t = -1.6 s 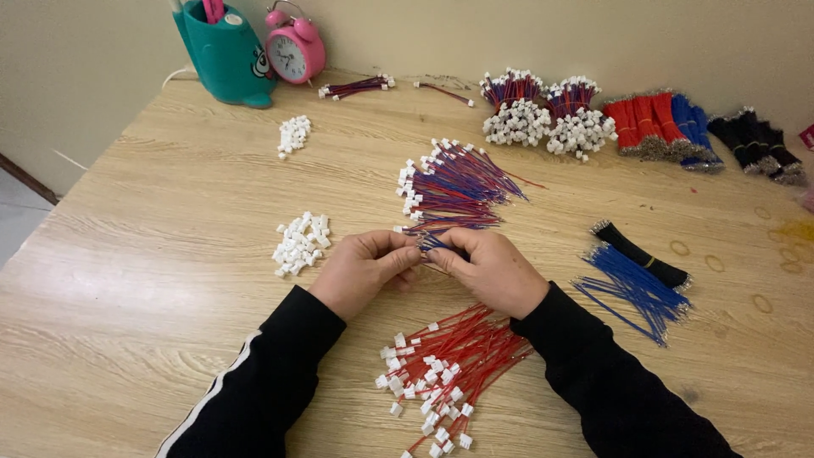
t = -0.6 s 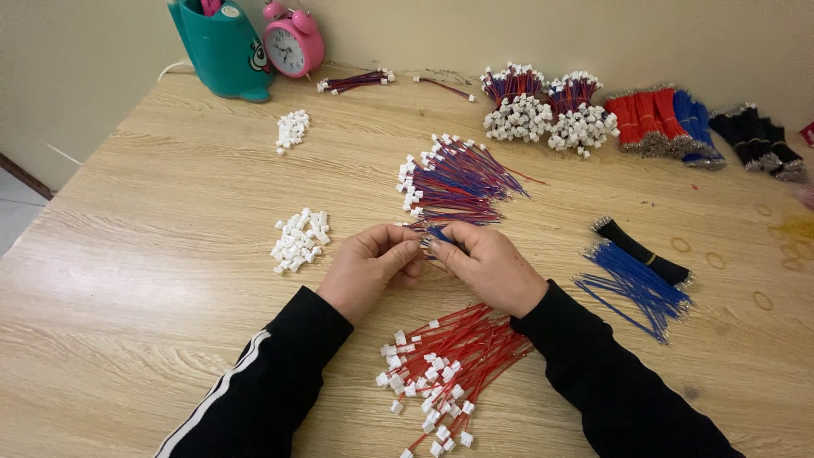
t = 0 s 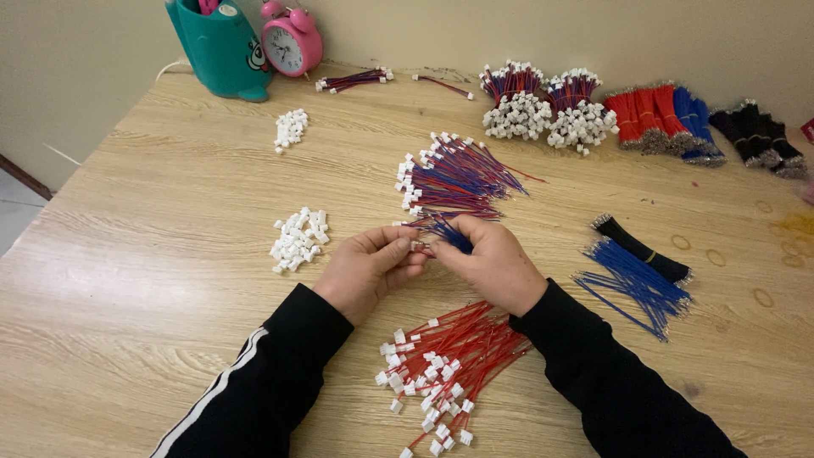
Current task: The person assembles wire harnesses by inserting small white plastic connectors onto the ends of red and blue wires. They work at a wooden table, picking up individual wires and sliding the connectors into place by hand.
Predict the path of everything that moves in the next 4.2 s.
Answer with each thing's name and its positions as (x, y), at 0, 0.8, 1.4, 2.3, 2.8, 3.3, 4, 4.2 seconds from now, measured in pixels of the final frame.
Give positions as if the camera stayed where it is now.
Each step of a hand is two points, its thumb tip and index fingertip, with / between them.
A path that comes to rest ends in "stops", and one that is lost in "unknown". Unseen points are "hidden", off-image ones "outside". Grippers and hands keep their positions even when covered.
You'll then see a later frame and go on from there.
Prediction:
bunch of blue wires: (450, 235) (450, 234) (447, 235) (451, 233) (446, 237) (493, 193) (447, 256) (456, 232)
red wire with white connector: (429, 251) (432, 248) (434, 244) (438, 244) (436, 247) (455, 257) (453, 263) (453, 263)
left hand: (410, 241)/(417, 236) (409, 240)/(417, 233) (409, 237)/(416, 230) (408, 238)/(415, 232) (413, 241)/(419, 235) (410, 236)/(416, 226) (439, 322)/(440, 314) (436, 301)/(440, 293)
right hand: (432, 244)/(432, 242) (433, 249)/(439, 247) (435, 247)/(440, 247) (434, 247)/(440, 245) (433, 250)/(439, 247) (484, 197)/(476, 201) (450, 251)/(447, 263) (449, 248)/(448, 250)

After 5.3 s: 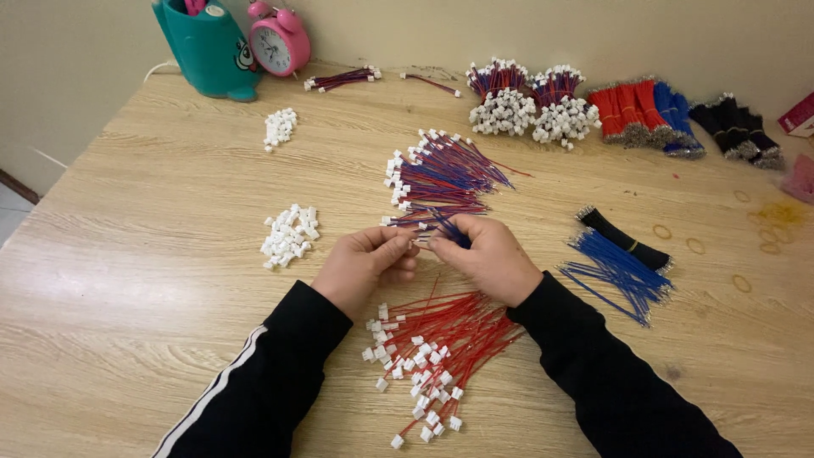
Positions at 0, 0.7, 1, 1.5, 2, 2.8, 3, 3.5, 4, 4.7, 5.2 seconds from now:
bunch of blue wires: (452, 232) (448, 233) (447, 234) (446, 234) (438, 239) (434, 246) (433, 261) (435, 248) (435, 232) (432, 243) (440, 241)
red wire with white connector: (426, 247) (426, 244) (427, 245) (427, 245) (447, 236) (453, 233) (453, 233) (453, 233) hidden hidden hidden
red wire with white connector: hidden hidden hidden hidden hidden (425, 305) (426, 299) (431, 304) (427, 265) (419, 259) (418, 254)
left hand: (407, 239)/(415, 239) (403, 234)/(413, 237) (404, 236)/(415, 237) (404, 236)/(414, 238) (410, 235)/(415, 237) (394, 315)/(390, 302) (395, 311)/(394, 300) (392, 298)/(393, 289) (398, 277)/(407, 267) (407, 252)/(409, 247) (398, 247)/(404, 237)
right hand: (433, 242)/(434, 241) (438, 242)/(435, 240) (436, 242)/(434, 243) (436, 243)/(435, 242) (424, 243)/(424, 242) (428, 253)/(433, 253) (423, 267)/(431, 274) (432, 254)/(431, 259) (431, 239)/(428, 248) (422, 254)/(421, 253) (425, 252)/(424, 248)

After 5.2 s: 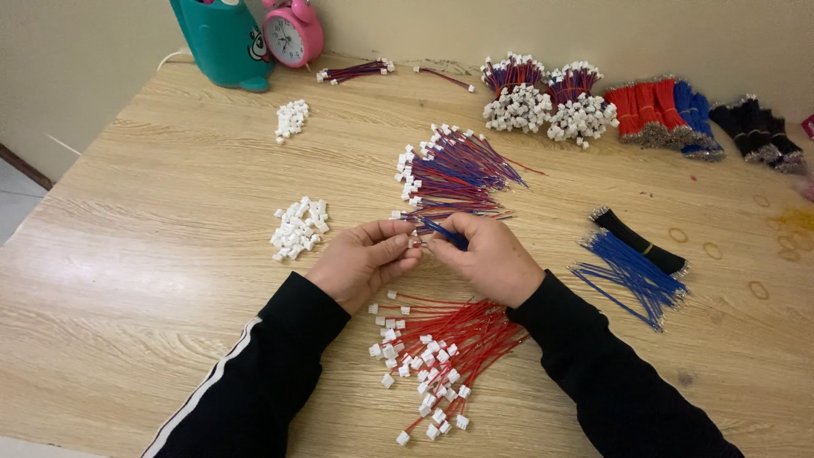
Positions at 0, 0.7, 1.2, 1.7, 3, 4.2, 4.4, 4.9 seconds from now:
bunch of blue wires: (446, 234) (440, 235) (475, 191) (435, 223) (445, 235) (457, 200) (429, 219) (418, 238)
red wire with white connector: (425, 246) (423, 242) (436, 230) (436, 230) hidden hidden hidden hidden
red wire with white connector: (436, 300) (436, 300) (436, 300) (438, 296) (425, 247) (428, 246) (428, 246) hidden
red wire with white connector: (420, 307) (420, 307) (420, 307) (420, 307) (420, 307) (420, 307) (426, 300) (421, 252)
left hand: (405, 239)/(411, 229) (408, 238)/(411, 227) (395, 238)/(395, 220) (395, 291)/(397, 285) (406, 239)/(413, 235) (391, 265)/(392, 235) (389, 303)/(389, 293) (406, 245)/(407, 238)
right hand: (432, 244)/(431, 240) (429, 246)/(432, 244) (466, 195)/(459, 207) (436, 232)/(435, 246) (427, 244)/(426, 243) (450, 208)/(445, 213) (430, 231)/(423, 233) (422, 246)/(423, 254)

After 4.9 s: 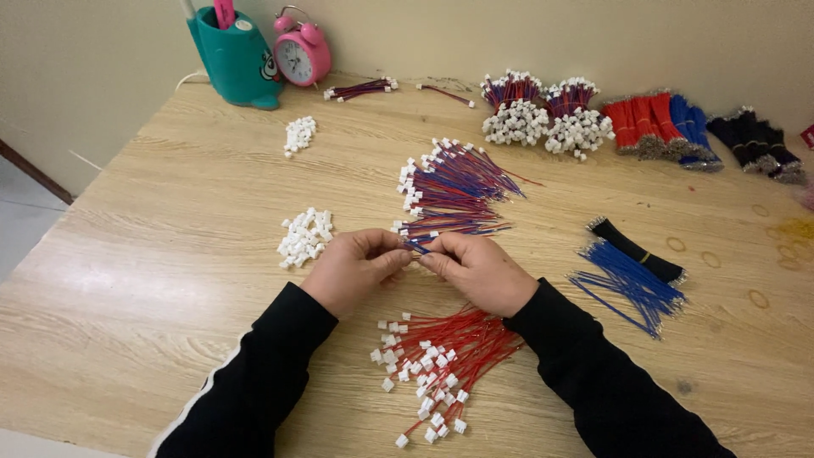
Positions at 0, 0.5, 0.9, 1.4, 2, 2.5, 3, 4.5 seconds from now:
bunch of blue wires: (420, 248) (435, 248) (443, 244) (443, 246) (441, 245) (444, 244) (444, 243) (430, 236)
left hand: (408, 255)/(410, 248) (401, 248)/(404, 247) (406, 252)/(415, 250) (404, 250)/(413, 248) (406, 251)/(414, 247) (404, 250)/(413, 246) (407, 252)/(417, 248) (416, 319)/(414, 312)

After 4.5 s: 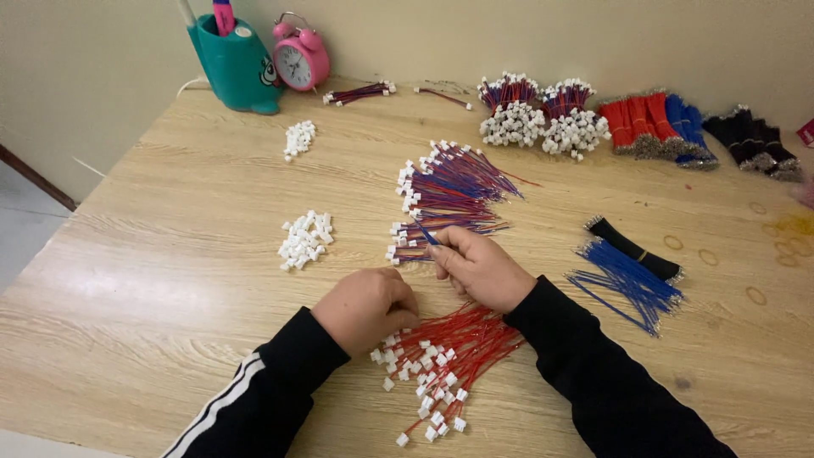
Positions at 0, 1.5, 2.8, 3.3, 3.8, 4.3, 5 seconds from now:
bunch of blue wires: (430, 238) (436, 267) (445, 227) (424, 243) (453, 225) (452, 234) (452, 237)
red wire with white connector: (443, 318) (442, 309) (453, 260) (424, 270) (425, 245) stops
left hand: (417, 320)/(415, 313) (411, 307)/(406, 298) (414, 235)/(411, 233) (391, 244)/(399, 249) (397, 242)/(408, 240) (409, 237)/(418, 233) (403, 239)/(412, 236)
right hand: (436, 251)/(427, 255) (440, 276)/(434, 275) (442, 242)/(436, 243) (422, 252)/(420, 251) (437, 233)/(434, 229) (439, 243)/(437, 239) (436, 249)/(433, 243)

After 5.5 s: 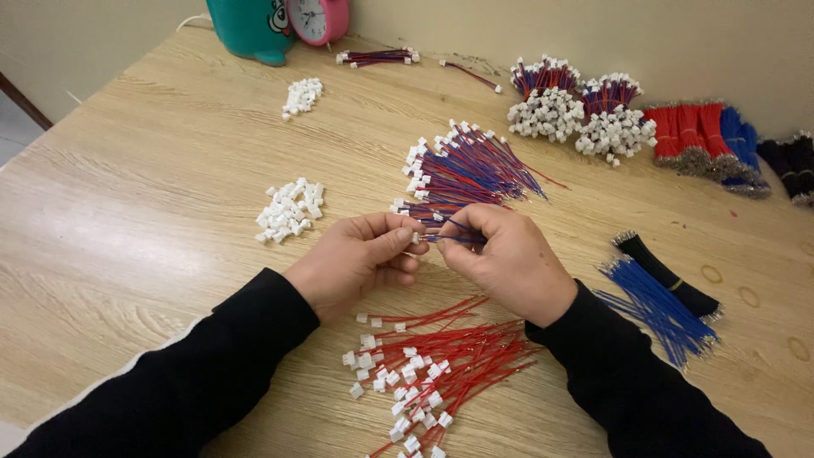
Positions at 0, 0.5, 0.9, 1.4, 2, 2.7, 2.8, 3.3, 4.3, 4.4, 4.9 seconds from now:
bunch of blue wires: (464, 233) (462, 232) (465, 229) (467, 233) (458, 230) (434, 234) (430, 235) (431, 244) (458, 233) stops
red wire with white connector: (424, 316) (424, 316) (424, 316) (424, 316) (424, 316) (425, 316) (426, 303) (427, 263) (445, 265) stops
left hand: (410, 231)/(421, 231) (408, 229)/(419, 228) (411, 231)/(422, 231) (417, 233)/(426, 233) (420, 230)/(423, 226) (369, 318)/(369, 309) (375, 301)/(377, 296) (404, 252)/(405, 245) (415, 242)/(419, 242) (412, 240)/(421, 238) (407, 235)/(413, 242)
right hand: (443, 247)/(443, 239) (443, 243)/(440, 237) (446, 241)/(444, 237) (444, 244)/(449, 243) (439, 232)/(436, 235) (438, 238)/(430, 242) (435, 240)/(429, 247) (434, 250)/(428, 255) (438, 243)/(437, 242) stops

